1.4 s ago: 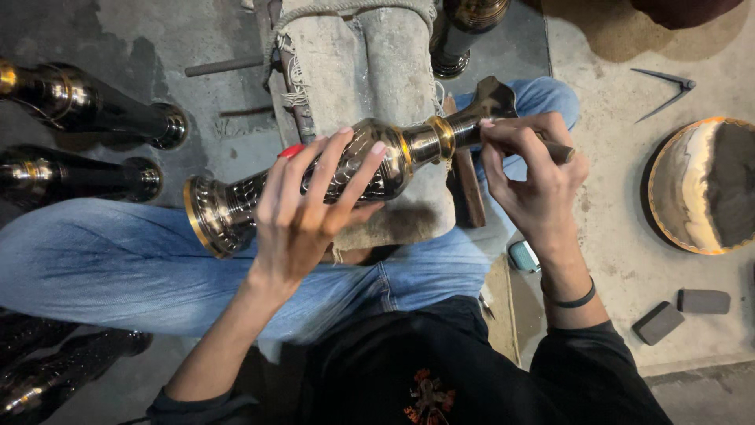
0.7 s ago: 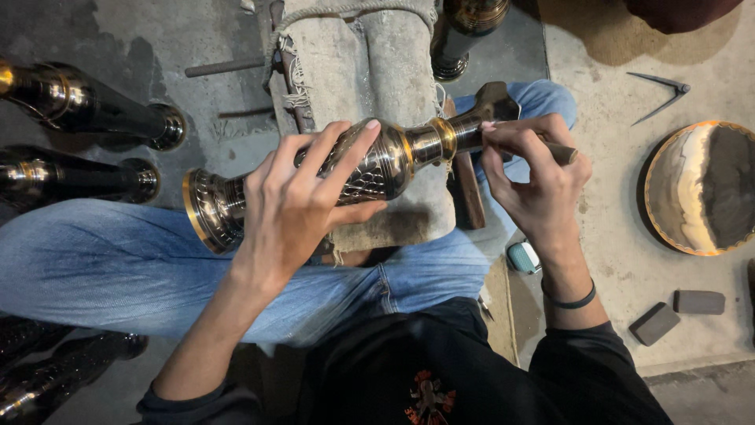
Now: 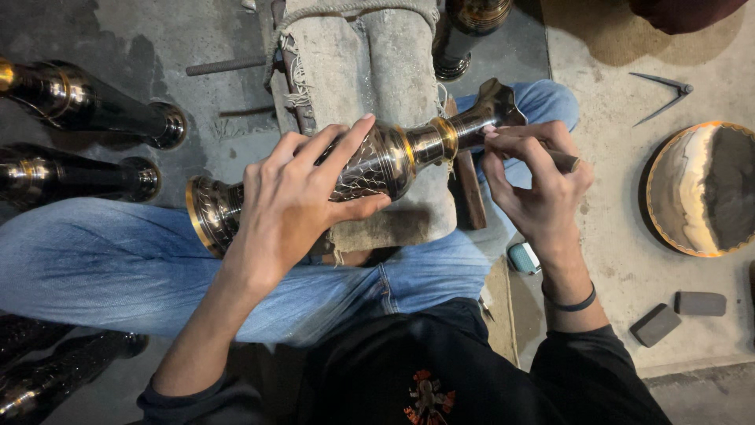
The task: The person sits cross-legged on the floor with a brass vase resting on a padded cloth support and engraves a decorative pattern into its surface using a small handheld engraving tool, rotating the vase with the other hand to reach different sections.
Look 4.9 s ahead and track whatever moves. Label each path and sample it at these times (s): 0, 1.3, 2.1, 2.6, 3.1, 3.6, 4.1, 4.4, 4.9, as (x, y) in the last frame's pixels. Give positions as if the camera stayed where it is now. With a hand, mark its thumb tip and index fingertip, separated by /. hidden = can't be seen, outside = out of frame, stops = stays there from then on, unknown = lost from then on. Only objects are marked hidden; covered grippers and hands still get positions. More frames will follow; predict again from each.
black and gold engraved brass vase: (363, 165) (361, 158) (370, 185) (356, 190) (353, 192) (349, 189) (351, 185) (356, 183) (364, 178)
small metal engraving tool: (540, 152) (533, 159) (462, 168) (442, 177) (445, 179) (442, 183) (448, 196) (455, 202) (465, 207)
left hand: (391, 208)/(369, 116) (383, 198)/(362, 107) (385, 230)/(384, 143) (390, 229)/(368, 156) (389, 232)/(363, 156) (389, 233)/(362, 153) (393, 230)/(362, 146) (397, 232)/(367, 143) (391, 226)/(370, 136)
right hand: (489, 150)/(492, 137) (487, 153)/(494, 144) (425, 176)/(438, 165) (410, 175)/(433, 145) (401, 178)/(422, 184) (401, 181)/(424, 198) (402, 188)/(426, 209) (409, 193)/(437, 216) (418, 197)/(446, 226)

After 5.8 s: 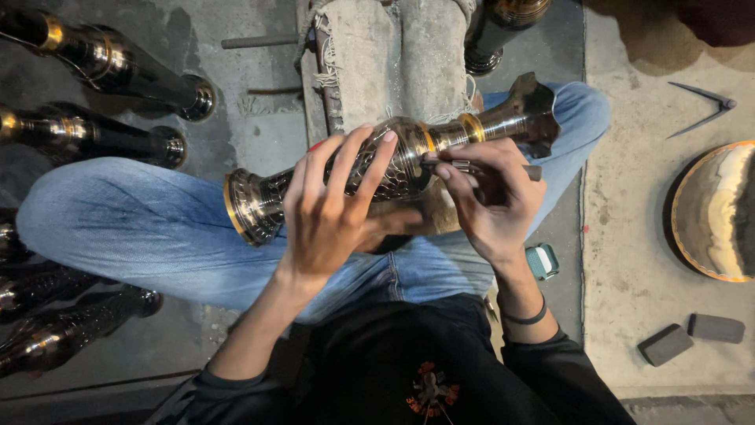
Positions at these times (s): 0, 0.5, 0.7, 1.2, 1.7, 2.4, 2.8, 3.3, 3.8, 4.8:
black and gold engraved brass vase: (389, 163) (386, 158) (385, 157) (380, 159) (379, 149) (387, 165) (384, 156) (385, 150) (382, 148) (384, 141)
small metal engraving tool: (484, 166) (485, 162) (483, 160) (483, 168) (483, 177) (483, 169) (482, 155) (489, 138) (488, 144) (488, 161)
left hand: (415, 202)/(390, 137) (414, 195)/(386, 121) (415, 197)/(388, 121) (414, 199)/(384, 114) (416, 194)/(382, 104) (408, 213)/(399, 154) (403, 190)/(391, 127) (407, 192)/(389, 111) (407, 195)/(387, 105) (399, 180)/(379, 94)
right hand: (441, 167)/(457, 152) (438, 161)/(454, 147) (434, 157)/(448, 145) (434, 167)/(441, 162) (441, 179)/(446, 171) (442, 170)/(454, 164) (440, 156)/(453, 149) (442, 141)/(446, 135) (444, 150)/(448, 142) (445, 162)/(454, 159)

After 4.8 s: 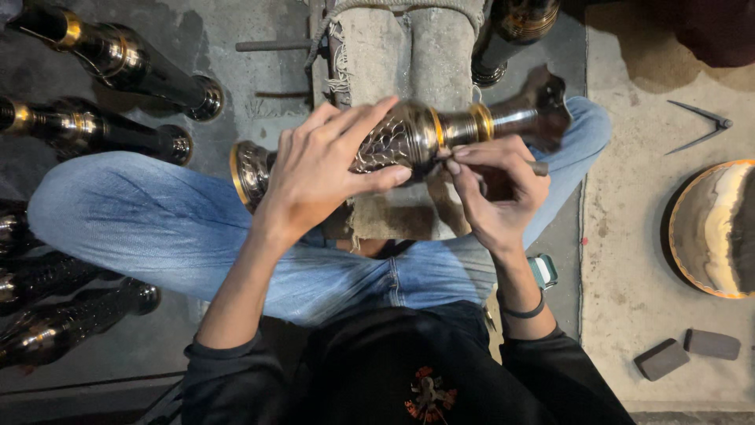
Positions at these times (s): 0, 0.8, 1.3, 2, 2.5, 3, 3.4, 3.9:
small metal engraving tool: (495, 163) (497, 152) (497, 143) (497, 158) (499, 154) (496, 152) stops
left hand: (409, 179)/(391, 96) (407, 185)/(404, 116) (402, 188)/(402, 104) (405, 188)/(397, 90) (410, 190)/(398, 93) (413, 187)/(412, 129) (416, 178)/(410, 121) (421, 176)/(409, 120)
right hand: (453, 163)/(463, 160) (451, 149)/(464, 141) (451, 144)/(458, 137) (450, 158)/(458, 153) (456, 156)/(469, 147) (460, 149)/(471, 137) (461, 145)/(471, 133) (459, 142)/(470, 130)

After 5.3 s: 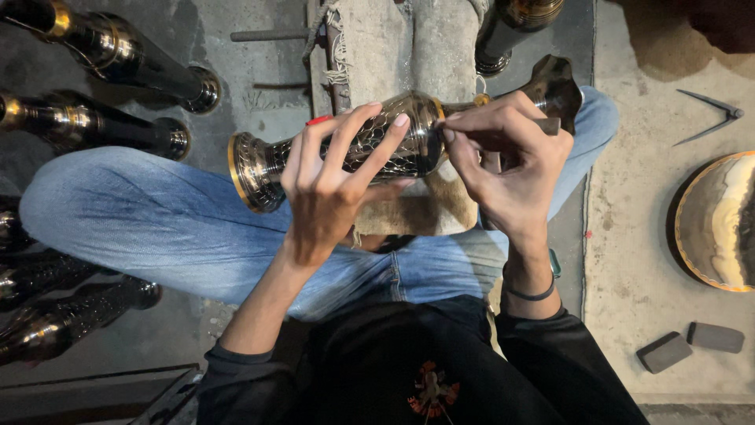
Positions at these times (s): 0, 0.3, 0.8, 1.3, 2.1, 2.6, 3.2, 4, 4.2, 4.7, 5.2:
black and gold engraved brass vase: (399, 139) (400, 137) (400, 135) (397, 134) (405, 196) (405, 193) (406, 187) (399, 109) (396, 95) (395, 80) (392, 35)
small metal engraving tool: (503, 124) (503, 131) (503, 140) (501, 136) (661, 194) (610, 87) (555, 86) (555, 89) (555, 90) (555, 92) (542, 87)
left hand: (417, 177)/(408, 119) (418, 176)/(406, 116) (418, 175)/(405, 113) (416, 171)/(402, 111) (396, 235)/(408, 141) (401, 231)/(405, 143) (395, 232)/(403, 139) (400, 143)/(379, 80) (397, 119)/(373, 67) (383, 140)/(374, 47) (369, 65)/outside
right hand: (453, 132)/(454, 123) (456, 139)/(458, 129) (456, 146)/(458, 138) (456, 144)/(460, 132) (665, 184)/(669, 185) (626, 58)/(633, 46) (562, 56)/(566, 45) (548, 76)/(560, 55) (546, 68)/(560, 50) (547, 74)/(557, 55) (548, 52)/(547, 44)

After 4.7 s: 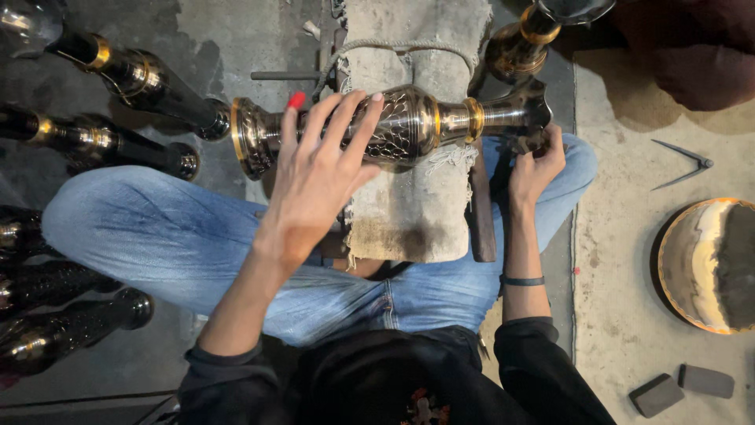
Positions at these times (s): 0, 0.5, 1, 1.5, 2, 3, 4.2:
black and gold engraved brass vase: (394, 125) (392, 88) (397, 99) (402, 165) (402, 225) (709, 339) (725, 307)
small metal engraving tool: (533, 142) (522, 137) (528, 137) (536, 177) (543, 213) hidden (618, 394)
left hand: (381, 175)/(378, 99) (372, 111)/(365, 55) (378, 141)/(385, 21) (401, 210)/(430, 70) (383, 216)/(438, 189) (670, 332)/outside (669, 322)/outside
right hand: (526, 126)/(534, 111) (526, 108)/(525, 102) (527, 109)/(527, 107) (528, 121)/(545, 103) (550, 208)/(545, 192) outside outside

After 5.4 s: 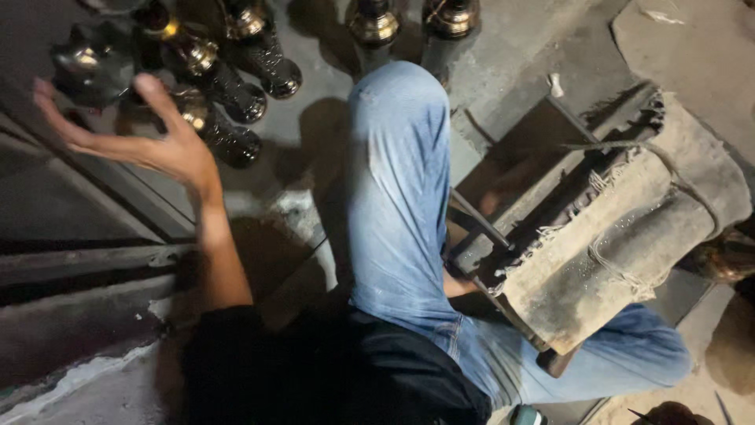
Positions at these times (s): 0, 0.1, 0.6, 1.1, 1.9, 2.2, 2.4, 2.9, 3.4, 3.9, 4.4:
small metal engraving tool: hidden hidden hidden outside outside outside outside outside (728, 411) outside outside
black and gold engraved brass vase: (183, 113) (183, 113) (197, 117) (329, 134) (569, 274) (579, 279) (566, 276) (545, 277) (544, 284) (552, 277) (549, 275)
left hand: (141, 89)/(44, 108) (157, 96)/(49, 122) (215, 98)/(170, 97) (451, 146)/(440, 147) (642, 382)/(707, 395) (645, 375)/outside (604, 352)/(726, 289) (585, 315)/(674, 297) (583, 332)/(663, 313) (597, 309)/(670, 298) (612, 310)/(671, 299)
right hand: outside outside outside outside outside outside (754, 414)/(752, 421) outside (713, 403)/(731, 423) outside outside/(693, 414)

